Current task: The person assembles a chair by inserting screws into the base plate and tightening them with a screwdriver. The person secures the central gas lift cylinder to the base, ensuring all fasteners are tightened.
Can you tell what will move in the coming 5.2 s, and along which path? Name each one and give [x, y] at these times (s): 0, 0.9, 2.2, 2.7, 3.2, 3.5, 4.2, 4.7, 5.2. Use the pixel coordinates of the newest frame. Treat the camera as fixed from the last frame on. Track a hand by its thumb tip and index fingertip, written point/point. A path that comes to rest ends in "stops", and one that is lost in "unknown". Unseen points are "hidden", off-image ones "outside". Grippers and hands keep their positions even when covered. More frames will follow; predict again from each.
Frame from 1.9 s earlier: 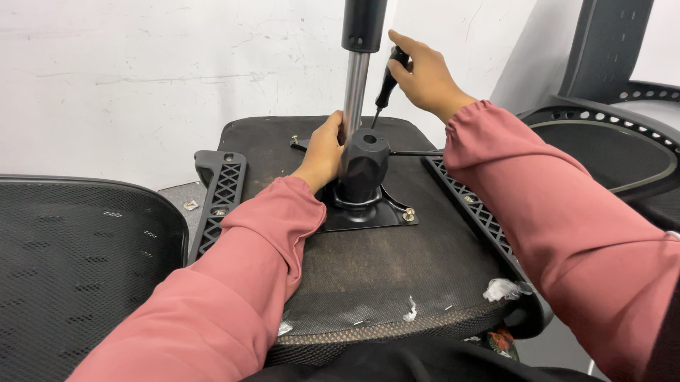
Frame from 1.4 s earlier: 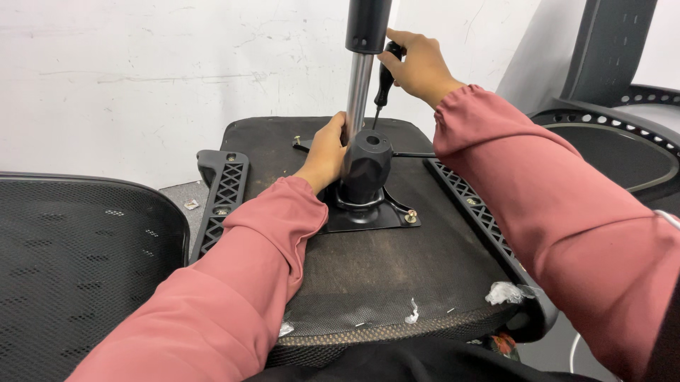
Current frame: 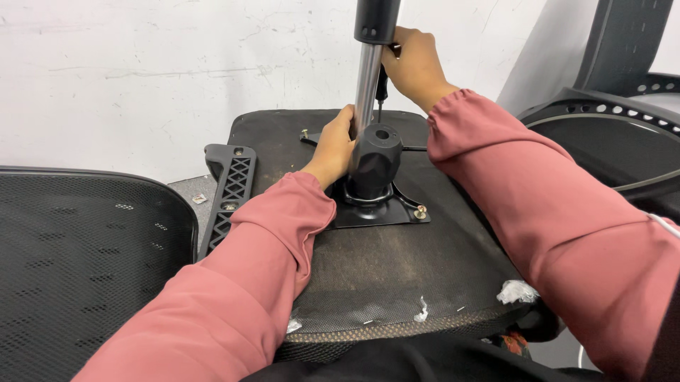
black-handled screwdriver: [382, 83] [393, 77] [398, 76] [399, 76] [400, 76] [404, 78] [402, 76] [399, 76] [396, 78]
right hand: [382, 46]/[382, 43] [393, 49]/[394, 23] [407, 35]/[407, 17] [404, 41]/[405, 19] [410, 41]/[412, 21] [417, 44]/[419, 21] [411, 50]/[424, 20] [409, 41]/[412, 19] [401, 40]/[401, 21]

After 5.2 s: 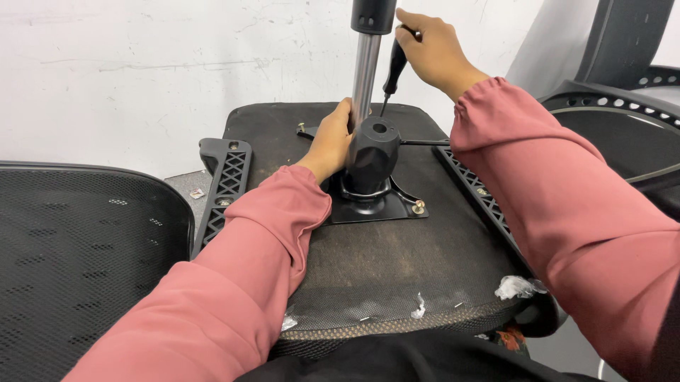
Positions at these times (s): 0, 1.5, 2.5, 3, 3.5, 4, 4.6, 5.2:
black-handled screwdriver: [394, 71] [391, 73] [449, 79] [506, 114] [500, 122] [496, 123] [465, 124] [461, 124]
left hand: [372, 123]/[363, 113] [370, 124]/[362, 113] [373, 93]/[356, 75] [403, 174]/[401, 180] [412, 192]/[407, 199] [412, 194]/[406, 202] [418, 184]/[418, 188] [482, 143]/[439, 122]
right hand: [399, 32]/[399, 13] [391, 50]/[395, 13] [466, 47]/[485, 20] [540, 74]/[556, 37] [519, 96]/[526, 57] [516, 101]/[523, 61] [498, 89]/[483, 46] [489, 81]/[469, 47]

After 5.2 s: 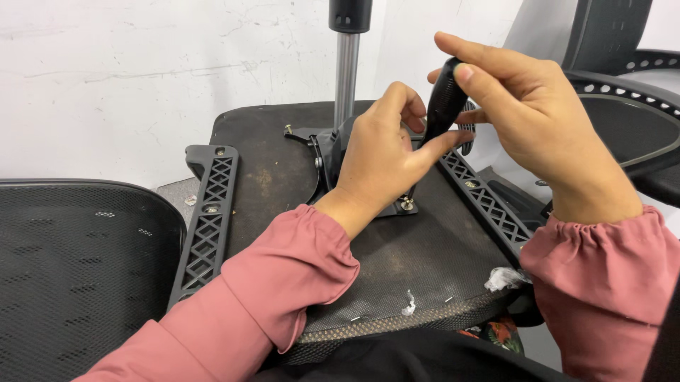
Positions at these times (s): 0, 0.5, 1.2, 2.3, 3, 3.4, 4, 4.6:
left hand: [461, 137]/[418, 118] [452, 138]/[440, 89] [447, 140]/[428, 83] [446, 136]/[428, 104] [442, 132]/[432, 100] [452, 138]/[437, 102] [450, 140]/[439, 112] [451, 143]/[437, 106]
right hand: [461, 76]/[441, 43] [455, 82]/[450, 43] [430, 88]/[433, 53] [429, 88]/[427, 50] [436, 94]/[433, 48] [437, 93]/[440, 50] [457, 85]/[452, 55] [443, 98]/[443, 51]

